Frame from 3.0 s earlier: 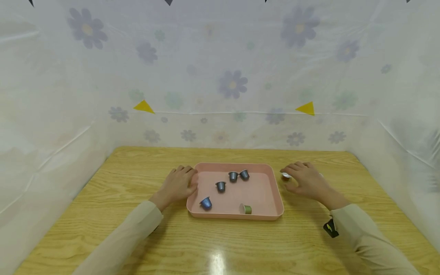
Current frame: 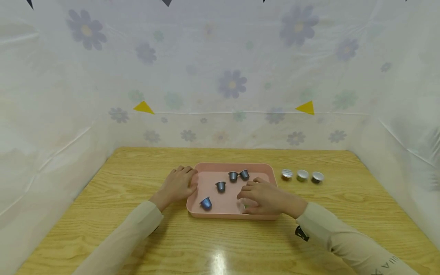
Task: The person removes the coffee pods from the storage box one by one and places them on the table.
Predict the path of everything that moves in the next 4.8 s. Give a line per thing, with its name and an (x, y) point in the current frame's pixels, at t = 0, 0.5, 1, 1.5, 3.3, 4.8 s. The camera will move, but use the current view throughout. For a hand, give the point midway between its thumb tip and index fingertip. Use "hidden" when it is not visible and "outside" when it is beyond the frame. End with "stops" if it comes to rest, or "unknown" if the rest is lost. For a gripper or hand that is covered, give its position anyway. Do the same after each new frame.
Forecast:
green coffee pod: (246, 207) (247, 205) (248, 204) (248, 204) (255, 195) (271, 178)
right hand: (242, 206) (244, 207) (245, 208) (245, 207) (253, 196) (270, 180)

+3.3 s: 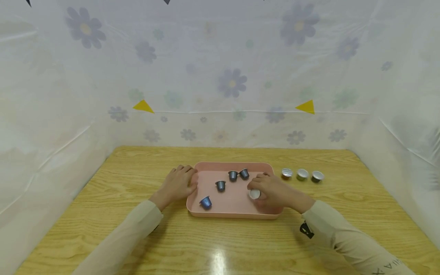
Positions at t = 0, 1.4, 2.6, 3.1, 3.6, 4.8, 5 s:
green coffee pod: (255, 194) (271, 177) (287, 179) (287, 181) stops
right hand: (253, 195) (270, 180) (286, 180) (286, 183) stops

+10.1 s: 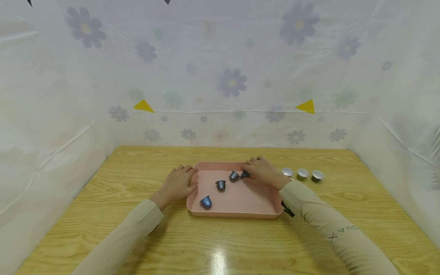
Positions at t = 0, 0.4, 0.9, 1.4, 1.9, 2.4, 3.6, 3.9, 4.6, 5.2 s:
black coffee pod: (245, 175) (246, 175) (246, 176) (247, 177) (247, 176) (253, 174) (271, 171) (275, 171) (288, 172) (298, 176)
right hand: (245, 176) (245, 178) (244, 179) (244, 179) (246, 177) (250, 175) (270, 173) (276, 173) (289, 175) (300, 178)

